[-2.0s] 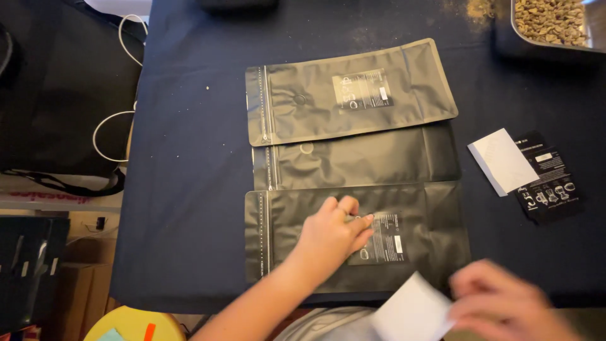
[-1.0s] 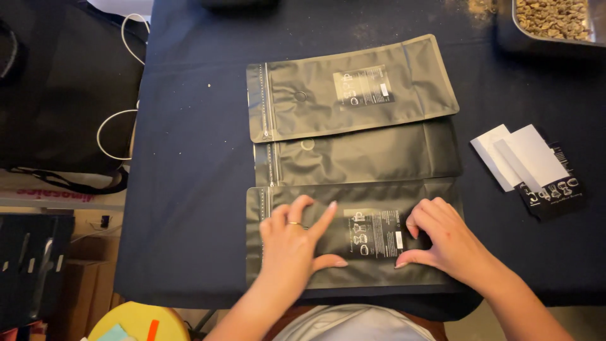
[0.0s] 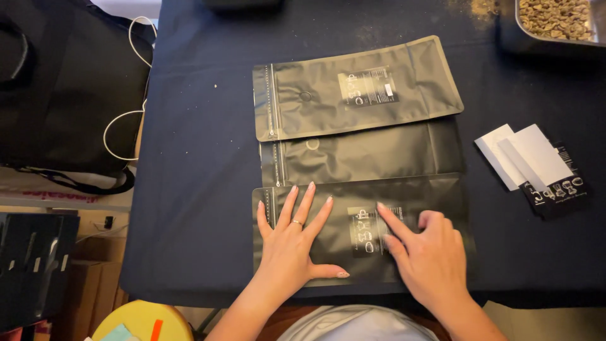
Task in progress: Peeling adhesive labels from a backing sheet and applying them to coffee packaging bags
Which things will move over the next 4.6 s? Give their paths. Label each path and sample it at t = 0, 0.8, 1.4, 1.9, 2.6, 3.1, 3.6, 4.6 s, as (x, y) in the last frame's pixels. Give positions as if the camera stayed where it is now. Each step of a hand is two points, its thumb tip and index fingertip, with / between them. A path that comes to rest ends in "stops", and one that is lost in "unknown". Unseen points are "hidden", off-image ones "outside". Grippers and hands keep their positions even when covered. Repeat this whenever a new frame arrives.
black coffee bag: (364, 232) (364, 232) (364, 232) (388, 184) (360, 86) stops
black coffee bag: (362, 153) (362, 153) (362, 153) (361, 152) (359, 150) (376, 218) (380, 225) (380, 225)
small black brewing-guide label: (556, 193) (556, 193) (556, 193) (556, 193) (556, 193) (556, 193) (571, 172) (366, 235)
left hand: (347, 277)/(332, 200) (345, 277)/(332, 201) (267, 246)/(252, 233) (255, 214)/(247, 206) (303, 166)/(247, 128) (306, 251)/(295, 211) (296, 249)/(281, 207) (394, 268)/(389, 232)
right hand: (389, 238)/(383, 207) (390, 281)/(382, 253) (491, 258)/(503, 245) (532, 214)/(550, 205) (422, 160)/(453, 118) (443, 257)/(463, 222) (572, 191)/(596, 190) (426, 250)/(423, 244)

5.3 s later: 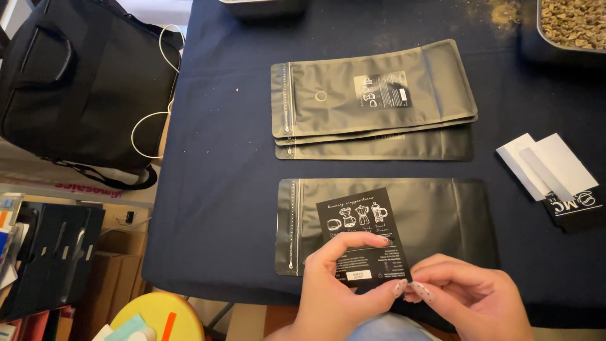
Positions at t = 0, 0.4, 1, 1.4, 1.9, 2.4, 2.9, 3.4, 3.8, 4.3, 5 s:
left hand: (399, 282)/(386, 246) (404, 291)/(386, 250) (407, 296)/(389, 252) (407, 295)/(389, 251) (407, 295)/(388, 251) (403, 292)/(386, 252) (400, 290)/(383, 254) stops
right hand: (418, 291)/(409, 288) (423, 299)/(415, 299) (426, 301)/(416, 302) (423, 298)/(418, 300) (421, 299)/(416, 299) (419, 297)/(411, 299) stops

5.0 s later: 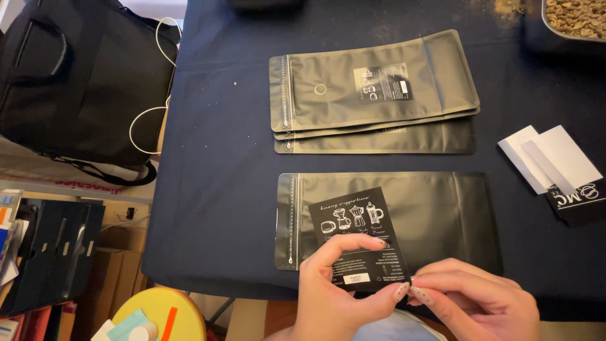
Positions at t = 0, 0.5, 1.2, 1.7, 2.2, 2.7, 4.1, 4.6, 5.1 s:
small black brewing-guide label: (358, 240) (356, 240) (422, 260) (417, 243) (423, 246) (403, 242) (398, 240) (387, 228) (392, 222)
white backing sheet: hidden hidden hidden (402, 265) (424, 273) (406, 247) hidden hidden hidden
left hand: (399, 284)/(382, 248) (399, 281)/(381, 247) (423, 297)/(417, 261) (378, 255)/(383, 266) (402, 284)/(410, 254) (381, 248)/(389, 252) (380, 239)/(378, 232) (373, 218)/(366, 192) (377, 212)/(369, 184)
right hand: (416, 290)/(408, 292) (416, 288)/(408, 292) (418, 287)/(415, 283) (430, 283)/(427, 281) (432, 257)/(427, 264) (418, 256)/(419, 259) (528, 228)/(523, 214) (443, 244)/(445, 223) (453, 240)/(454, 221)

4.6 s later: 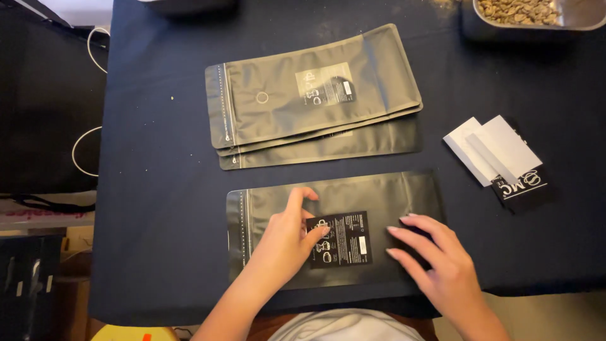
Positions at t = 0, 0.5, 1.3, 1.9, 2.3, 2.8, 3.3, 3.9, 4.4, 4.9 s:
small black brewing-guide label: (339, 240) (345, 230) (355, 228) (356, 227) (356, 227) (356, 227) (355, 227) (352, 225) (350, 229) (350, 232)
left hand: (324, 231)/(316, 204) (329, 224)/(319, 195) (340, 221)/(326, 192) (343, 219)/(326, 191) (342, 219)/(325, 191) (342, 220)/(323, 184) (372, 277)/(365, 225) (380, 292)/(359, 221) (366, 261)/(348, 217) (310, 229)/(344, 209)
right hand: (394, 251)/(393, 230) (404, 245)/(403, 226) (382, 242)/(378, 216) (384, 241)/(379, 215) (383, 243)/(378, 217) (382, 242)/(377, 217) (383, 243)/(378, 217) (370, 245)/(363, 210) (383, 227)/(374, 205) (408, 249)/(397, 243)

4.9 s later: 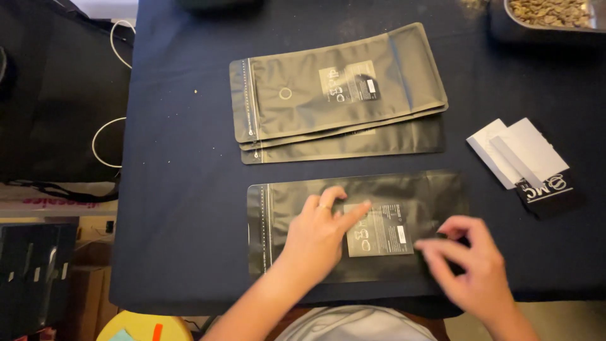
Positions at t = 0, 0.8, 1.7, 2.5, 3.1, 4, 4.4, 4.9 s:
black coffee bag: (360, 228) (360, 228) (360, 228) (360, 228) (360, 228) (360, 228) (358, 258) (362, 41)
small black brewing-guide label: (375, 229) (375, 230) (375, 234) (375, 234) (375, 234) (375, 234) (376, 258) (362, 33)
white backing sheet: (409, 230) (431, 296) (496, 181) stops
left hand: (331, 226)/(367, 206) (369, 220)/(362, 214) (364, 258)/(357, 208) (346, 261)/(333, 193) (346, 270)/(331, 195) (346, 280)/(357, 225) (334, 312)/(356, 299) (304, 100)/(327, 82)
right hand: (431, 249)/(420, 243) (480, 310)/(473, 302) (399, 264)/(421, 233) (330, 255)/(348, 199) (383, 241)/(388, 231) (410, 230)/(407, 208) (478, 229)/(468, 209) (458, 107)/(471, 75)

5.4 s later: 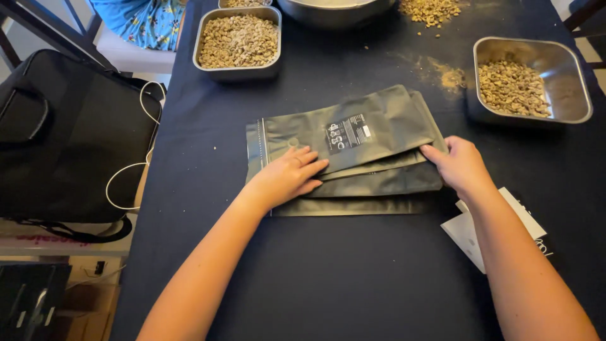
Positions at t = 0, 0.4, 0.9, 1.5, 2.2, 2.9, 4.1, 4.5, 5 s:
black coffee bag: (374, 163) (353, 135) (376, 185) hidden hidden hidden hidden hidden hidden
black coffee bag: (341, 135) (341, 121) (342, 155) (345, 156) (345, 295) (348, 213) stops
black coffee bag: (358, 180) (350, 175) (355, 200) (350, 231) (343, 275) hidden (345, 170) stops
black coffee bag: (348, 206) (348, 206) hidden hidden (335, 224) (337, 165) (339, 298) stops
small black brewing-guide label: (347, 133) (346, 120) (353, 152) (357, 159) hidden hidden hidden hidden hidden
large black MC Coffee label: (541, 247) (541, 247) (541, 247) (541, 247) (541, 247) (541, 247) outside (376, 313) (349, 303)
left hand: (320, 181)/(326, 162) (308, 156)/(317, 144) (326, 221)/(336, 172) (322, 207)/(303, 148) (231, 241)/(226, 222) (265, 165)/(245, 141) outside/(337, 320) outside outside/(371, 332)
right hand: (424, 149)/(433, 157) (416, 188)/(426, 164) (436, 171)/(440, 157) (419, 182)/(424, 141) (432, 228)/(440, 202) (544, 228)/(551, 213) (591, 304)/(601, 279) (447, 312)/(447, 285) outside

